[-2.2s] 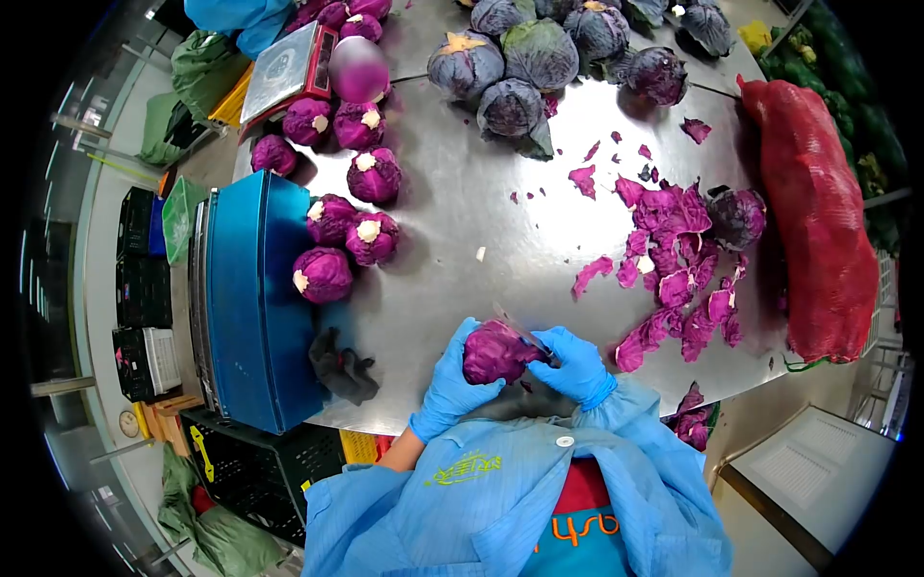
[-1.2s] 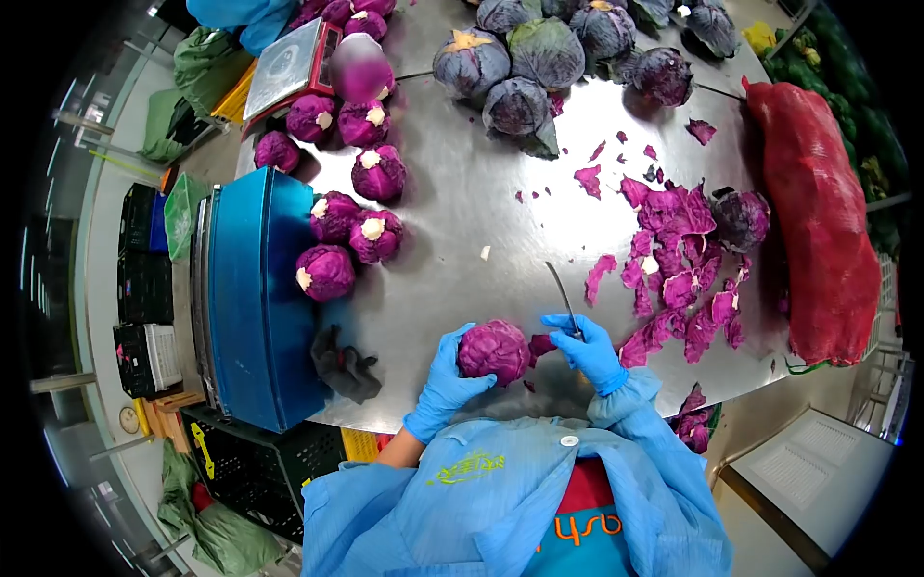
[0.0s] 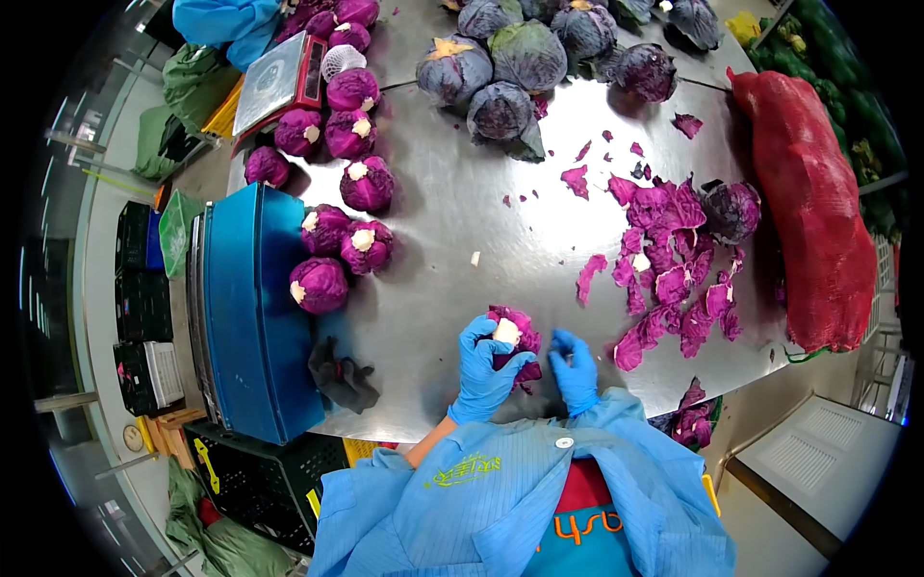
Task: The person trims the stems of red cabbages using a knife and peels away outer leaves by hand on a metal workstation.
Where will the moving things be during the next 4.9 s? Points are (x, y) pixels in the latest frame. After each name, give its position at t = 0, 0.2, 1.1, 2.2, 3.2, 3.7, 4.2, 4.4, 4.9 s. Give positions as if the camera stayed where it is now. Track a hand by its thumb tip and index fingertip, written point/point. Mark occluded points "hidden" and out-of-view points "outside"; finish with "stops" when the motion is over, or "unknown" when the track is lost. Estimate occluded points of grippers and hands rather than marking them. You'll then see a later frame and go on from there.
red cabbage: (511, 340) (510, 339) (495, 322) (502, 325) (514, 325) (516, 330) stops
curved knife with wooden handle: (598, 340) (602, 343) (660, 338) (550, 293) (658, 214) (699, 365) (653, 324) (655, 324) (669, 329)
pile of purple cabbage leaves: (670, 264) (670, 264) (683, 257) (677, 265) (715, 294) (719, 409) (703, 442) (703, 442) (688, 424)
left hand: (531, 362)/(499, 328) (525, 360)/(489, 309) (486, 323)/(482, 287) (518, 351)/(467, 303) (531, 349)/(488, 294) (525, 354)/(491, 298) (534, 362)/(499, 305) stops
right hand: (553, 353)/(560, 333) (582, 347)/(582, 332) (668, 324)/(675, 311) (529, 305)/(527, 288) (666, 244)/(667, 213) (693, 394)/(706, 364) (657, 350)/(669, 328) (674, 346)/(691, 330) (651, 417)/(681, 401)

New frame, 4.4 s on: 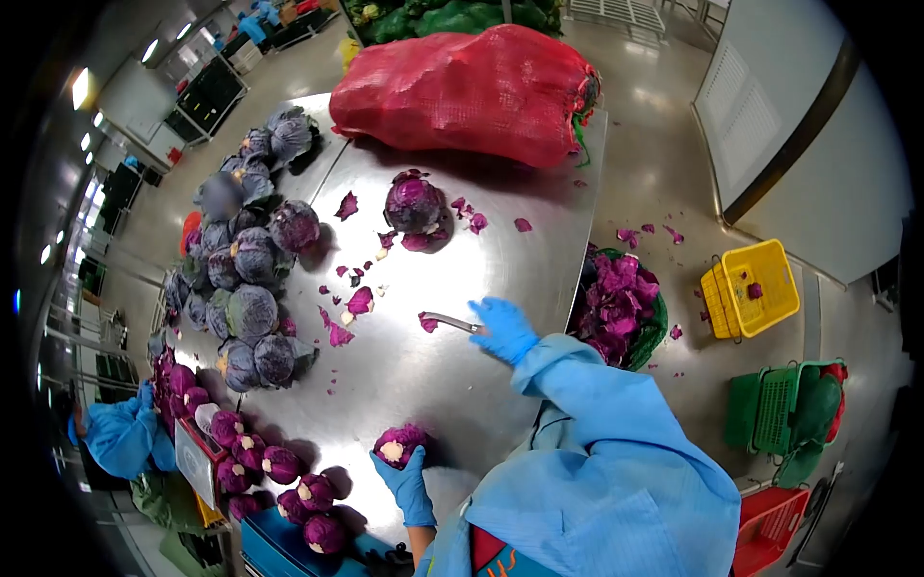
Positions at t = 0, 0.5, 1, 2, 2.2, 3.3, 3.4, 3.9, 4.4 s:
red cabbage: (401, 446) (399, 444) (398, 449) (372, 566) (383, 573) (384, 518) (385, 532) (409, 567) (403, 567)
pile of purple cabbage leaves: (616, 304) (616, 298) (601, 316) stops
left hand: (420, 449)/(373, 445) (421, 449)/(375, 444) (420, 457)/(374, 449) outside/(364, 567) outside/(378, 575) (378, 535)/(372, 506) (382, 553)/(374, 529) outside/(401, 569) outside/(389, 568)
right hand: (482, 321)/(473, 300) (585, 339)/(591, 298) (583, 339)/(584, 338) (414, 384)/(395, 349) (367, 458)/(342, 428) (385, 395)/(370, 384) (366, 411)/(349, 389) (359, 456)/(348, 443) (415, 486)/(409, 482)

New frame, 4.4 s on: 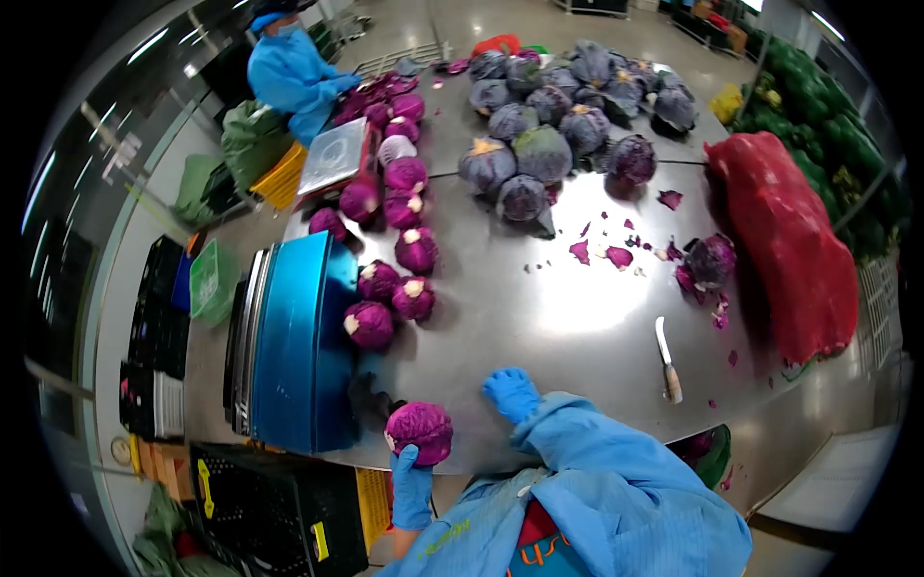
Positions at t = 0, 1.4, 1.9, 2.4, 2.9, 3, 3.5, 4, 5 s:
red cabbage: (419, 433) (582, 372) (581, 376) (579, 377) (579, 379) (580, 379) (578, 378) (572, 376) (580, 377)
curved knife with wooden handle: (667, 362) (591, 385) (585, 384) (584, 376) (591, 356) (596, 362) (591, 353) (670, 360) (609, 353)
left hand: (411, 448)/(398, 417) (596, 389)/(574, 358) (590, 398)/(568, 357) (589, 398)/(556, 354) (589, 398)/(571, 360) (589, 397)/(572, 360) (592, 396)/(585, 362) (585, 396)/(567, 348) (595, 389)/(579, 346)
right hand: (487, 392)/(488, 385) (593, 402)/(598, 409) (594, 395)/(596, 403) (591, 389)/(596, 393) (588, 373)/(595, 364) (590, 372)/(595, 371) (589, 372)/(591, 376) (666, 365)/(677, 353) (604, 369)/(603, 364)

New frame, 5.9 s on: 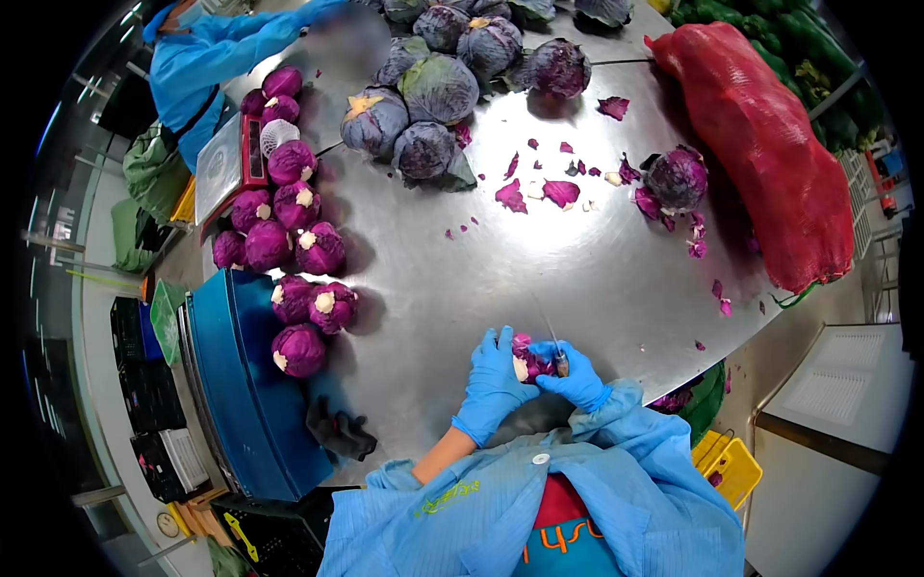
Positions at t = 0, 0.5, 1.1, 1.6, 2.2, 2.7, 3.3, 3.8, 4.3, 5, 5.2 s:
red cabbage: (531, 365) (515, 357) (521, 369) (523, 366) (494, 376) (486, 390) (485, 390) (513, 411) (509, 405) (515, 414) (518, 420)
curved knife with wooden handle: (556, 343) (612, 332) (569, 314) (522, 336) (588, 314) (507, 345) (538, 363) (552, 353) (568, 342) (511, 374) (516, 398)
left hand: (537, 388)/(505, 328) (533, 379)/(489, 332) (536, 390)/(503, 337) (534, 390)/(507, 335) (511, 411)/(479, 348) (476, 415)/(459, 360) (494, 433)/(476, 348) (513, 440)/(513, 365) (500, 432)/(505, 359) (524, 430)/(524, 377) (526, 431)/(525, 381)
right hand: (535, 377)/(540, 360) (603, 330)/(611, 324) (560, 336)/(560, 334) (525, 350)/(527, 347) (586, 327)/(590, 323) (508, 360)/(502, 360) (514, 389)/(513, 348) (554, 367)/(545, 347) (555, 381)/(549, 350) (519, 407)/(518, 368) (534, 396)/(526, 379)

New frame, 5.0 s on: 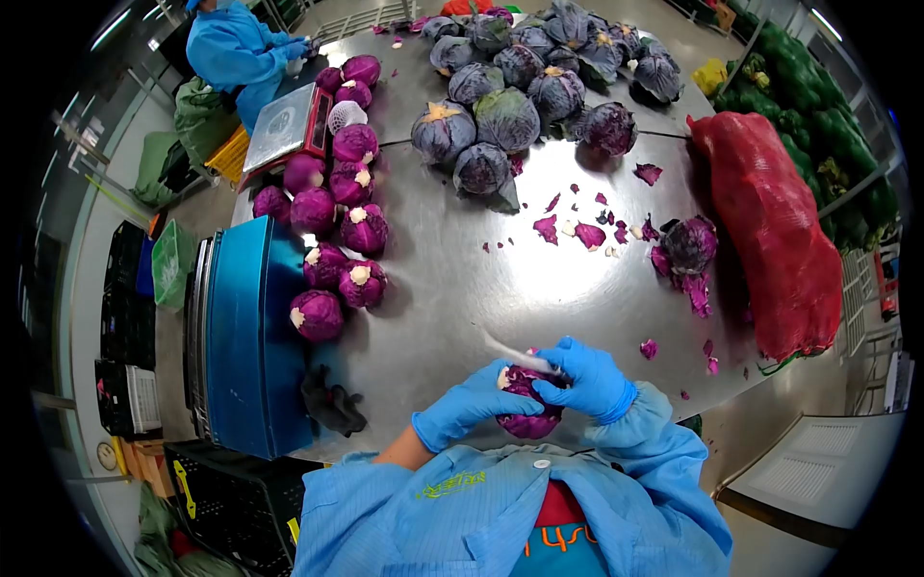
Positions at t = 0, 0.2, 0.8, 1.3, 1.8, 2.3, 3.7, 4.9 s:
red cabbage: (530, 401) (531, 407) (539, 391) (528, 400) (522, 384) (522, 387) (533, 378) (525, 365)
curved knife with wooden handle: (534, 364) (531, 388) (555, 355) (559, 359) (535, 362) (537, 377) (534, 361) (554, 353)
left hand: (539, 413)/(542, 372) (540, 414)/(541, 376) (546, 407)/(558, 356) (539, 406)/(545, 372) (534, 403)/(529, 354) (518, 415)/(529, 352) (548, 393)/(535, 354) (527, 381)/(515, 341)
right hand: (536, 393)/(541, 360) (548, 390)/(544, 372) (559, 367)/(555, 348) (546, 375)/(540, 350) (532, 379)/(528, 351) (529, 401)/(538, 382) (532, 385)/(544, 377) (550, 391)/(563, 367)

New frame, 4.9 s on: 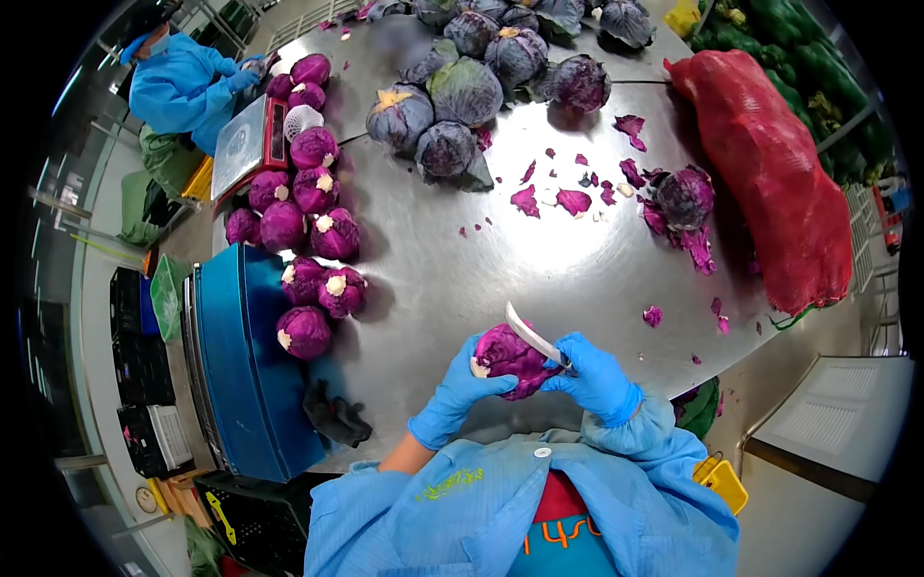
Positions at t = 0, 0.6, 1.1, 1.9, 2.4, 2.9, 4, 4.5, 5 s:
red cabbage: (513, 361) (501, 344) (504, 346) (502, 349) (493, 338) (504, 347) (534, 355) (503, 353) (506, 349)
curved knife with wooden handle: (543, 345) (554, 407) (539, 352) (613, 319) (654, 299) hidden (565, 333) (533, 346) (515, 359)
left hand: (515, 380)/(500, 334) (479, 340)/(501, 329) (519, 365)/(489, 324) (500, 347)/(501, 329) (453, 332)/(500, 319) (481, 337)/(507, 326) (508, 396)/(481, 313) (521, 373)/(483, 321) (524, 367)/(475, 323)
right hand: (543, 386)/(554, 358) (551, 401)/(551, 393) (536, 377)/(539, 346) (546, 393)/(539, 380) (615, 318)/(635, 291) (534, 353)/(545, 318) (561, 335)/(531, 337) (540, 362)/(543, 371) (521, 370)/(535, 378)

